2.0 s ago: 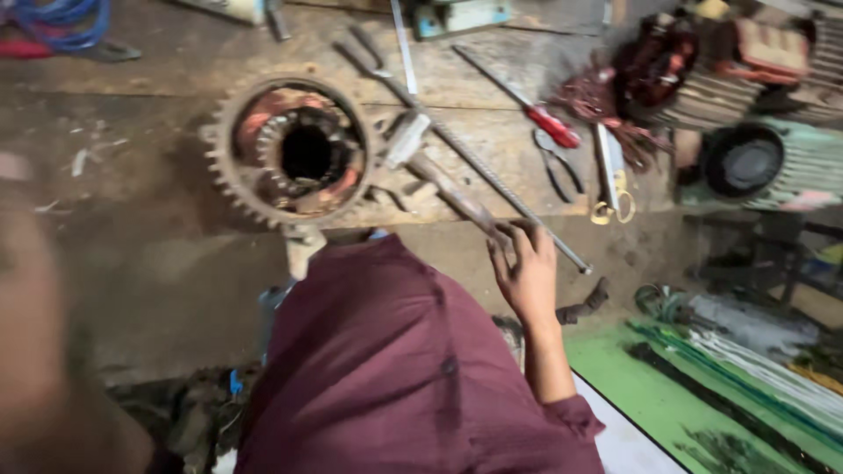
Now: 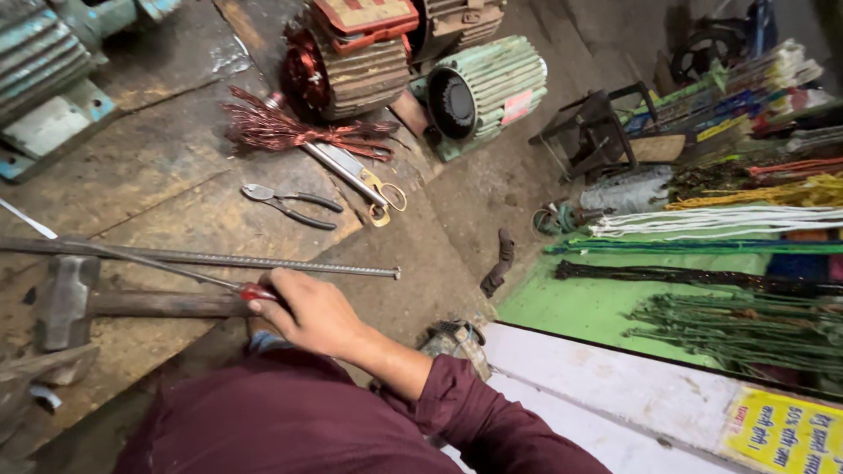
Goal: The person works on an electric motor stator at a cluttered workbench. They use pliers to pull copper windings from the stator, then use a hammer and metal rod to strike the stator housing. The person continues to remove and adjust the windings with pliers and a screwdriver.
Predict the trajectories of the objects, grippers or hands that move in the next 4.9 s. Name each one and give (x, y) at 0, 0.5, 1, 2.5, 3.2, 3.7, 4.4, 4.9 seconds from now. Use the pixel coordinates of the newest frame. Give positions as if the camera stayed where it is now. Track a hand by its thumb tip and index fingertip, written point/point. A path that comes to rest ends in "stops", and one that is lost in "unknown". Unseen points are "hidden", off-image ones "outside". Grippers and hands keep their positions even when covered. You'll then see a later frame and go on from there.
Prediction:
red-handled screwdriver: (211, 280) (224, 298) (224, 314) outside outside (211, 270) (105, 237) (105, 237)
right hand: (254, 309)/(268, 291) (263, 321)/(275, 303) (254, 325)/(254, 295) outside (226, 452)/(192, 430) (279, 289)/(266, 261) (290, 206)/(285, 184) outside

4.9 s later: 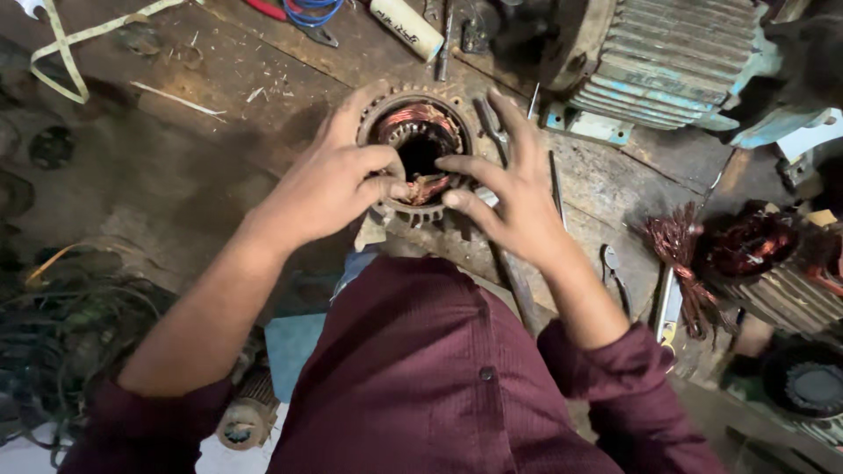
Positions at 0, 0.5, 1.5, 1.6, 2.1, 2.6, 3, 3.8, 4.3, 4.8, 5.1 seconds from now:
black-handled cutting pliers: (614, 274) (614, 274) (613, 275) (612, 274) (556, 280) (424, 195) (413, 187) (454, 242) (464, 224) (512, 165) (486, 143)
left hand: (401, 192)/(394, 175) (412, 162)/(397, 151) (454, 151)/(452, 88) (455, 148)/(452, 87) (404, 139)/(395, 131) (418, 146)/(418, 143) (423, 154)/(426, 148) (420, 160)/(423, 156) (405, 167)/(389, 185) (417, 197)/(389, 175) (421, 217)/(417, 151)
right hand: (447, 202)/(451, 167) (440, 171)/(451, 165) (598, 293)/(624, 289) (602, 291)/(624, 291) (562, 309)/(566, 292) (451, 217)/(459, 204) (445, 195)/(467, 189) (432, 281)/(428, 286) (431, 245)/(479, 240) (492, 177)/(532, 164) (444, 212)/(513, 142)

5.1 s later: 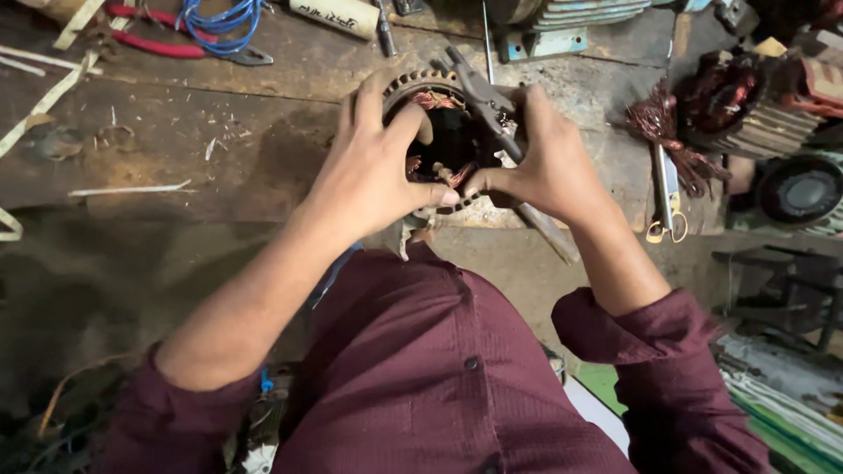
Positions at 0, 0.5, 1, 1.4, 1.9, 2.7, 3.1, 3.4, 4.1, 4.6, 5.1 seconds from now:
black-handled cutting pliers: (487, 105) (475, 100) (513, 212) (479, 192) (479, 202) (486, 219) (487, 229) (478, 212) (466, 219) (450, 215) (520, 189)
left hand: (449, 202)/(419, 140) (439, 154)/(398, 132) (450, 178)/(441, 141) (445, 168)/(434, 157) (456, 176)/(429, 144) (452, 188)/(435, 163) (455, 189)/(436, 176) (454, 204)/(433, 174) (449, 206)/(417, 175) (446, 208)/(413, 175) (446, 184)/(413, 182)
right hand: (464, 187)/(506, 93) (446, 147)/(499, 92) (519, 227)/(539, 217) (495, 189)/(520, 187) (500, 219)/(518, 202) (469, 260)/(478, 277) (467, 257)/(484, 272) (492, 260)/(507, 236) (469, 234)/(484, 234) (463, 224)/(434, 233) (474, 231)/(508, 213)

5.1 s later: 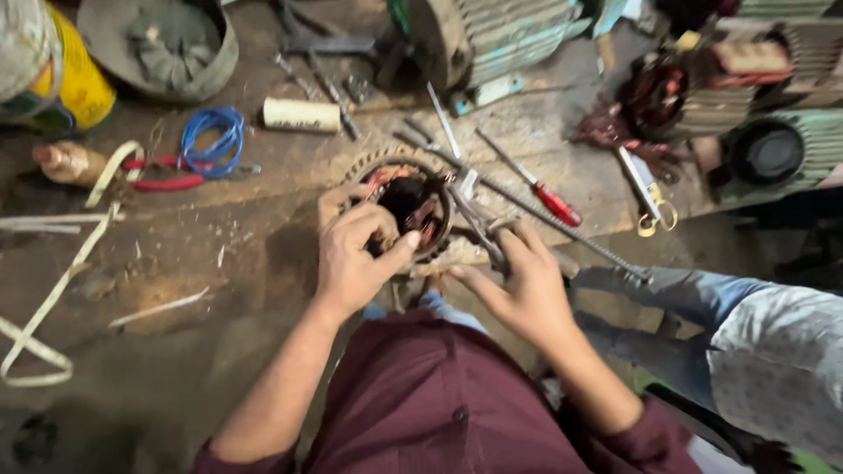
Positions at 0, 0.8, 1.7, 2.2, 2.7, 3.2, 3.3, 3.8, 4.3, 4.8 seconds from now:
red-handled screwdriver: (532, 183) (532, 183) (515, 173) (542, 256) (493, 263) (493, 284) (490, 287) (570, 261) (547, 167) (537, 160)
black-handled cutting pliers: (478, 226) (431, 169) (571, 160) (571, 160) (571, 160) (571, 160) (571, 160) (571, 160) (571, 160) (557, 148)
left hand: (417, 237)/(389, 242) (365, 210)/(336, 198) (423, 235)/(399, 231) (362, 257)/(353, 258) (393, 141)/(374, 128) (391, 152)/(379, 143) (388, 155)/(380, 146) (372, 166)/(367, 154) (414, 240)/(369, 164) (417, 235)/(359, 166)
right hand: (453, 272)/(481, 248) (427, 196)/(451, 178) (532, 187)/(538, 177) (608, 297)/(574, 254) (605, 305)/(560, 258) (593, 345)/(539, 291) (581, 353)/(528, 295) (619, 319)/(598, 266) (568, 189)/(581, 176) (554, 160)/(566, 151)

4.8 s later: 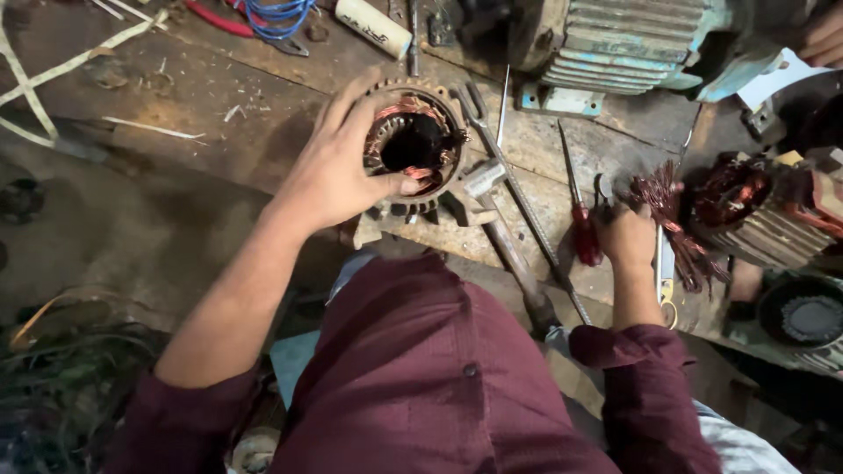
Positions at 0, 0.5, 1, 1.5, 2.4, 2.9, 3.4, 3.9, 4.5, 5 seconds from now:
motor stator with copper windings: (408, 145) (417, 151) (414, 151) (419, 153) (414, 161) (411, 161) (413, 158) (420, 156) (420, 153) (410, 150)
black-handled cutting pliers: (603, 198) (611, 236) (423, 196) (400, 174) (435, 230) (427, 218) (435, 235) (541, 280) (467, 122) (471, 138)
left hand: (413, 190)/(394, 91) (428, 177)/(399, 108) (408, 179)/(397, 124) (409, 196)/(407, 172) (414, 200)/(402, 179) (416, 198)/(405, 178) (409, 205)/(407, 164) (434, 189)/(416, 150) (391, 135)/(388, 97) (399, 149)/(394, 127)
right hand: (595, 210)/(612, 208) (607, 255)/(606, 252) (470, 237)/(486, 217) (454, 187)/(481, 191) (471, 301)/(454, 285) (433, 304)/(433, 288) (435, 298)/(468, 256) (514, 306)/(527, 306) (411, 176)/(491, 135) (454, 180)/(494, 146)

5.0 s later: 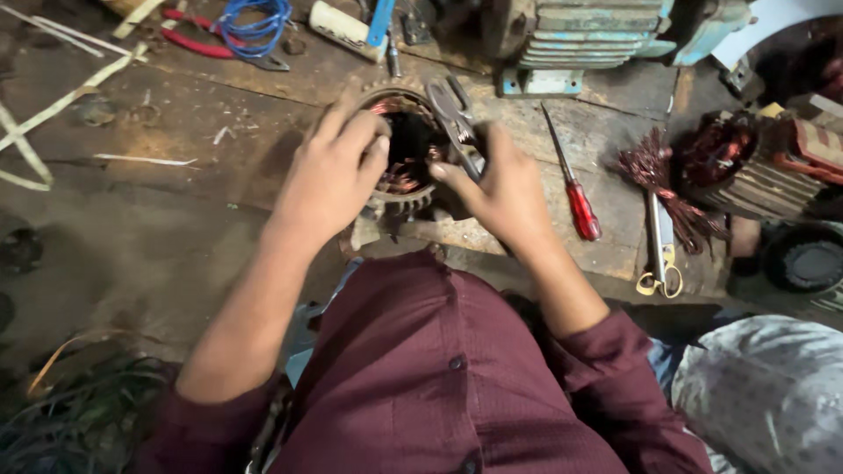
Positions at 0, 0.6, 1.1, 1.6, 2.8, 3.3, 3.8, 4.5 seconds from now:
red-handled screwdriver: (570, 180) (570, 180) (570, 180) (610, 201) (443, 259) (614, 200) (586, 177) (586, 177)
black-handled cutting pliers: (456, 129) (442, 128) (519, 186) (511, 179) (511, 179) (511, 179) (511, 179) hidden
left hand: (387, 148)/(380, 126) (402, 176)/(377, 140) (400, 194)/(391, 130) (380, 189)/(384, 130) (396, 180)/(398, 117) (418, 201)/(416, 114) (397, 192)/(404, 104) (391, 180)/(371, 100)
right hand: (445, 172)/(479, 133) (491, 144)/(488, 144) (552, 186)/(561, 186) (613, 232)/(622, 207) (493, 355)/(480, 263) (637, 280)/(657, 246) (553, 191)/(585, 160) (417, 180)/(429, 68)

